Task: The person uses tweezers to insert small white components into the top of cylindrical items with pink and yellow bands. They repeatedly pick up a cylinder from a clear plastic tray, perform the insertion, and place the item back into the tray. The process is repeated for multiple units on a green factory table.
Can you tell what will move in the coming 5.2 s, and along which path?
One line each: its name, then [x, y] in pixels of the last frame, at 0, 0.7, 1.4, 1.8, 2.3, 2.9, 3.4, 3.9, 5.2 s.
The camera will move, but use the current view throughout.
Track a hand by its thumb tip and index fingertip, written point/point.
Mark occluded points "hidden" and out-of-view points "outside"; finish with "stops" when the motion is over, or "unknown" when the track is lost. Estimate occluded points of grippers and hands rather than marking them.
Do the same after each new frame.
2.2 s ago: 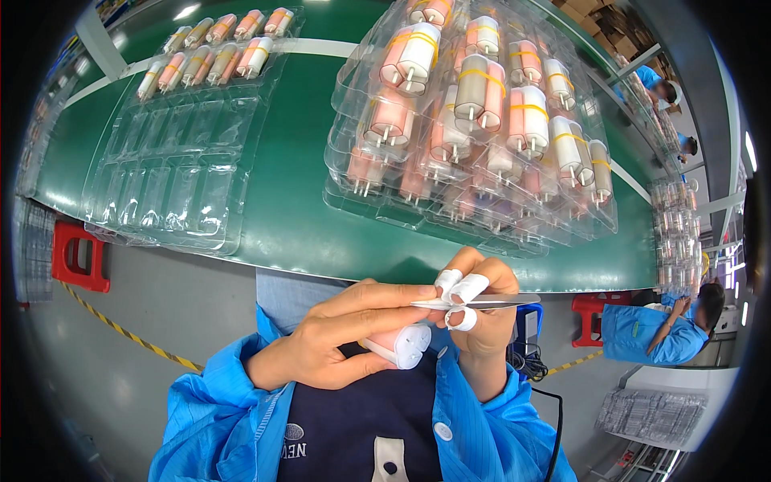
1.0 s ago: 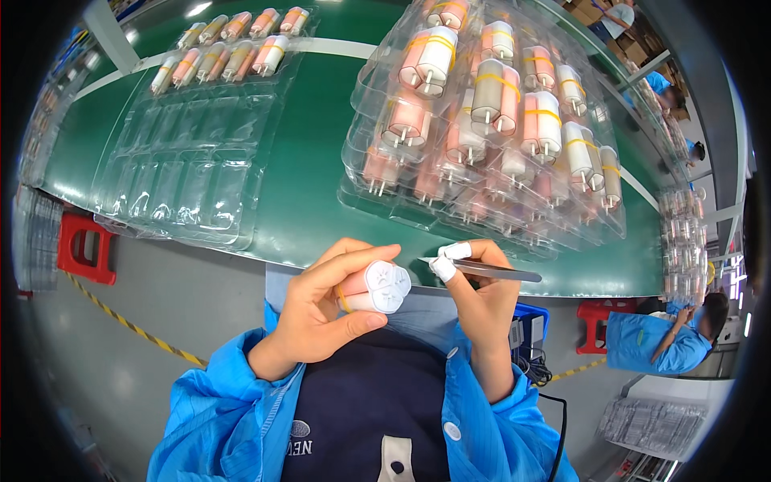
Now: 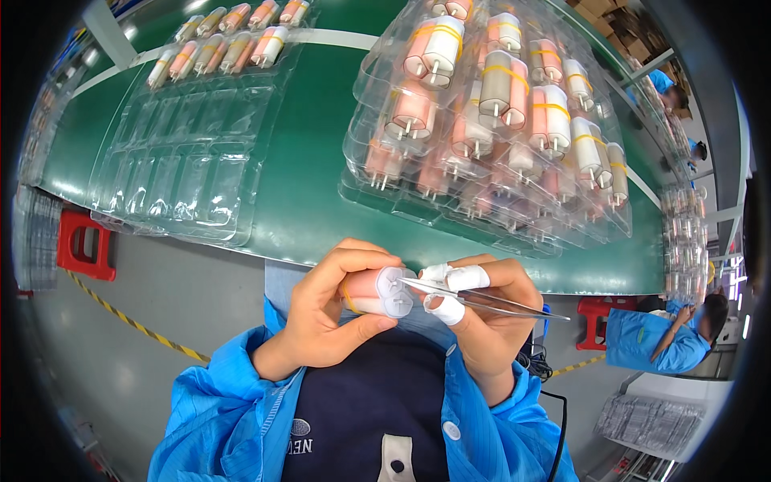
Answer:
metal tweezers: [484, 300] [489, 302] [490, 299] [494, 298] [506, 270] [495, 282] [484, 309] stops
banded three-cylinder bundle with white cap: [377, 292] [375, 291] [373, 290] [378, 293] [373, 292] [381, 296] [388, 297] stops
left hand: [395, 325]/[395, 262] [393, 321]/[388, 263] [393, 320]/[390, 263] [393, 317]/[395, 266] [397, 325]/[375, 251] [396, 327]/[386, 259] [396, 317]/[407, 265] [391, 307]/[407, 257] [386, 305]/[411, 261]
right hand: [434, 302]/[452, 278] [442, 302]/[459, 280] [439, 295]/[446, 278] [442, 297]/[439, 279] [464, 263]/[467, 254] [458, 268]/[469, 259] [429, 319]/[445, 286] [431, 307]/[440, 281] [431, 305]/[437, 285]

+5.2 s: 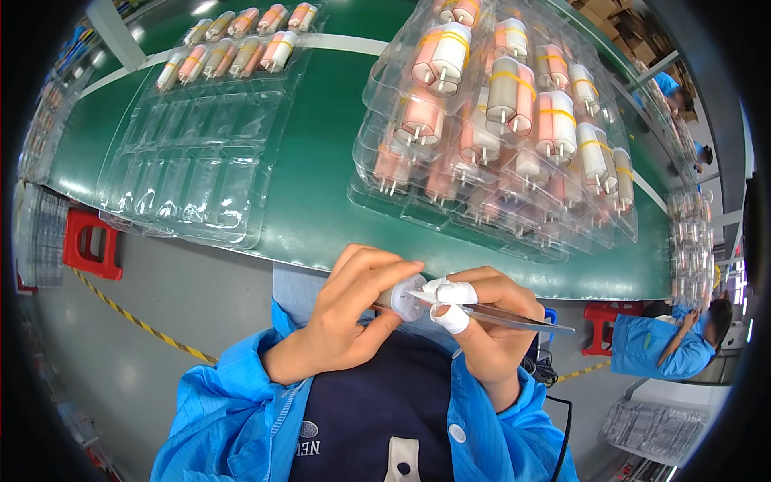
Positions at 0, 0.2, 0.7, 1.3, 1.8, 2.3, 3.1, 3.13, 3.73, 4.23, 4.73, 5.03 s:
metal tweezers: [492, 315] [490, 316] [491, 317] [497, 308] [501, 308] [500, 309] [499, 311] [499, 311] [501, 315] [513, 306] [512, 309] [509, 317]
left hand: [393, 308]/[419, 266] [393, 307]/[419, 264] [392, 311]/[421, 268] [401, 308]/[418, 263] [407, 317]/[418, 265] [403, 321]/[417, 268] [403, 324]/[417, 271] [402, 323]/[416, 271] [394, 317]/[420, 272] [414, 333]/[427, 271] [410, 333]/[417, 263] [398, 329]/[419, 258]
right hand: [438, 309]/[444, 290] [437, 308]/[442, 291] [438, 311]/[442, 295] [440, 304]/[442, 291] [449, 307]/[457, 284] [446, 305]/[451, 284] [448, 305]/[452, 289] [447, 305]/[451, 289] [448, 305]/[446, 293] [464, 307]/[469, 288] [458, 307]/[464, 289] [454, 316]/[461, 295]

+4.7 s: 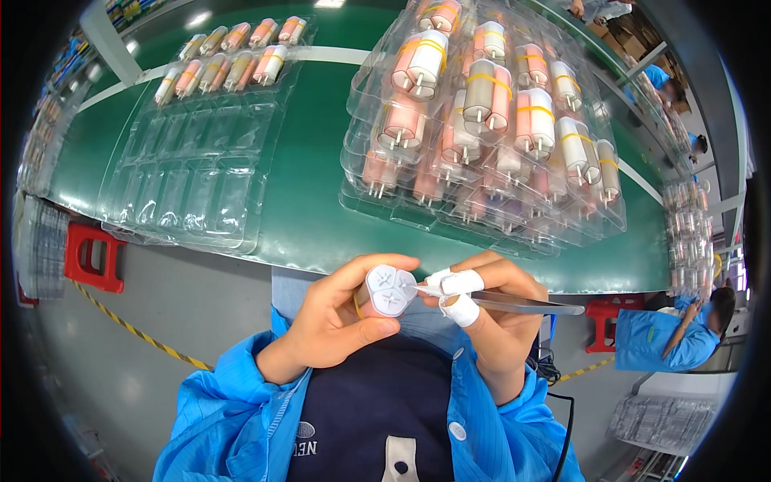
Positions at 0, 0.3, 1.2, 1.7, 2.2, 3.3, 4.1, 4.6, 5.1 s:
banded three-cylinder bundle with white cap: [384, 293] [383, 292] [386, 304] [387, 302] [375, 291] [371, 278] [373, 298] [374, 303] [378, 303]
left hand: [402, 329]/[407, 262] [389, 325]/[408, 257] [400, 323]/[410, 273] [381, 313]/[408, 269] [395, 326]/[396, 254] [370, 305]/[398, 243] [397, 314]/[391, 269] [394, 312]/[388, 277] [388, 309]/[396, 277]
right hand: [445, 302]/[450, 283] [442, 310]/[448, 289] [439, 311]/[442, 294] [439, 301]/[442, 285] [461, 305]/[469, 281] [457, 305]/[464, 285] stops

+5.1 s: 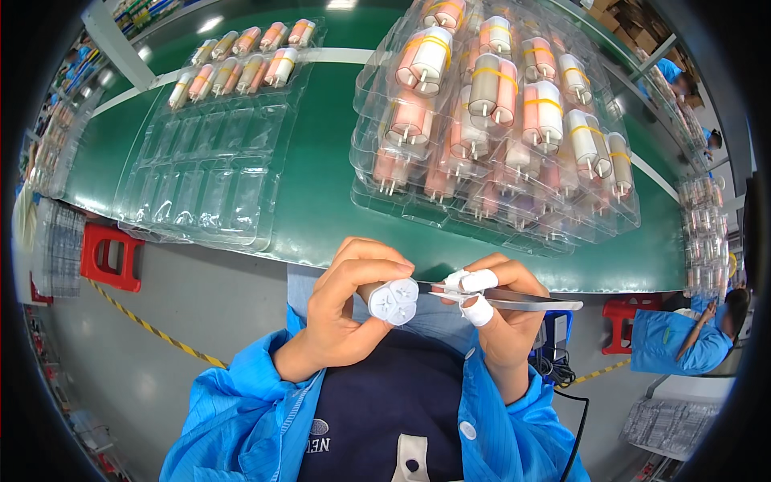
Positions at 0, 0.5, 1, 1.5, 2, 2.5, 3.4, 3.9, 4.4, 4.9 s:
metal tweezers: [506, 300] [514, 313] [596, 315] [610, 273] [609, 278] [611, 279] [614, 272] [604, 281] [602, 296] [609, 299]
banded three-cylinder bundle with white cap: [388, 299] [394, 302] [359, 276] [459, 3] [594, 93] [605, 108] stops
banded three-cylinder bundle with white cap: [253, 72] [253, 72] [253, 72] [253, 72] [253, 72] [253, 72] [253, 72] [251, 81] [257, 71] [347, 227]
left hand: [399, 306]/[405, 273] [417, 316]/[413, 275] [385, 309]/[379, 235] [494, 26]/outside [604, 115]/[588, 73] [564, 104]/[585, 62] [271, 79]/[264, 59] [257, 80]/[253, 58] [255, 76]/[262, 47] [359, 246]/[350, 196]
right hand: [463, 304]/[470, 282] [469, 318]/[479, 298] [579, 317]/[579, 293] [607, 259]/[604, 253] [604, 263]/[599, 257] [608, 266]/[602, 258] [608, 249]/[611, 242] [606, 264]/[605, 261] [592, 271]/[602, 268] [585, 272]/[594, 268]

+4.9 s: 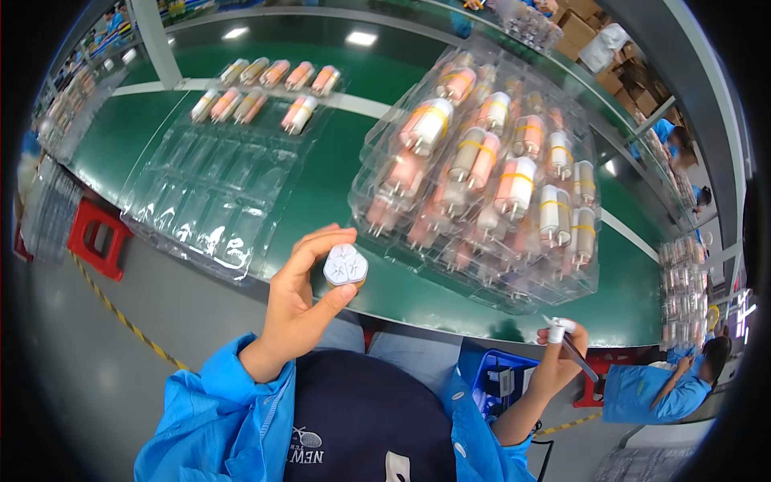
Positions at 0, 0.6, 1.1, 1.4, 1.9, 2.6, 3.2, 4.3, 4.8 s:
metal tweezers: [572, 349] [491, 329] [488, 337] [454, 348] [463, 340] [463, 346] [464, 343] stops
banded three-cylinder bundle with white cap: [345, 268] [363, 297] [380, 320] [380, 324] [384, 326] stops
left hand: [353, 285]/[350, 241] [376, 314]/[382, 271] [387, 343]/[399, 289] [390, 349]/[401, 298] [390, 345]/[405, 297] unknown
right hand: [550, 326]/[560, 322] [462, 324]/[476, 317] [455, 334]/[467, 317] [409, 353]/[421, 326] [418, 338]/[432, 317] stops

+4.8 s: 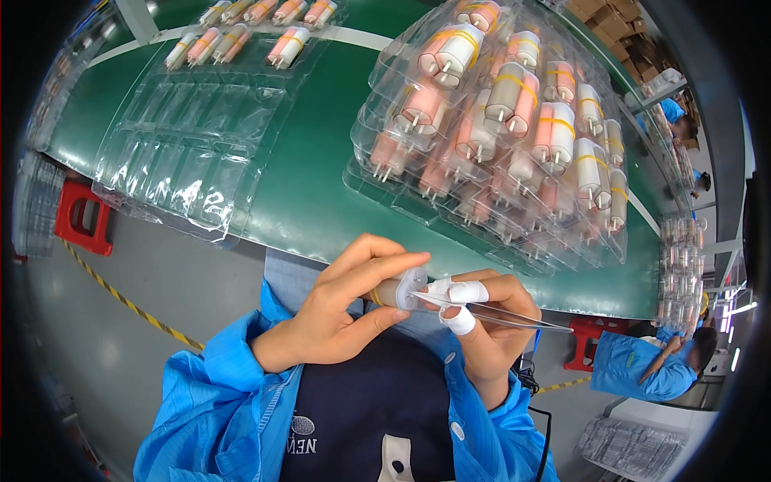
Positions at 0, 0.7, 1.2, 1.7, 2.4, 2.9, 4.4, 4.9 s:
metal tweezers: [494, 313] [493, 315] [494, 313] [510, 308] [495, 305] [494, 302] [498, 313] [496, 312]
banded three-cylinder bundle with white cap: [396, 289] [397, 291] [397, 290] [387, 283] [392, 287] [392, 286] [391, 274] [393, 275]
left hand: [409, 319]/[424, 259] [410, 320]/[425, 261] [403, 312]/[426, 261] [397, 314]/[416, 249] [401, 314]/[415, 253] [396, 310]/[414, 252] [401, 308]/[405, 242] [403, 307]/[407, 254]
right hand: [442, 308]/[454, 289] [444, 309]/[451, 295] [442, 307]/[445, 298] [460, 311]/[480, 279] [437, 296]/[450, 275] [439, 291]/[447, 276] [441, 308]/[457, 284] [440, 302]/[451, 280]

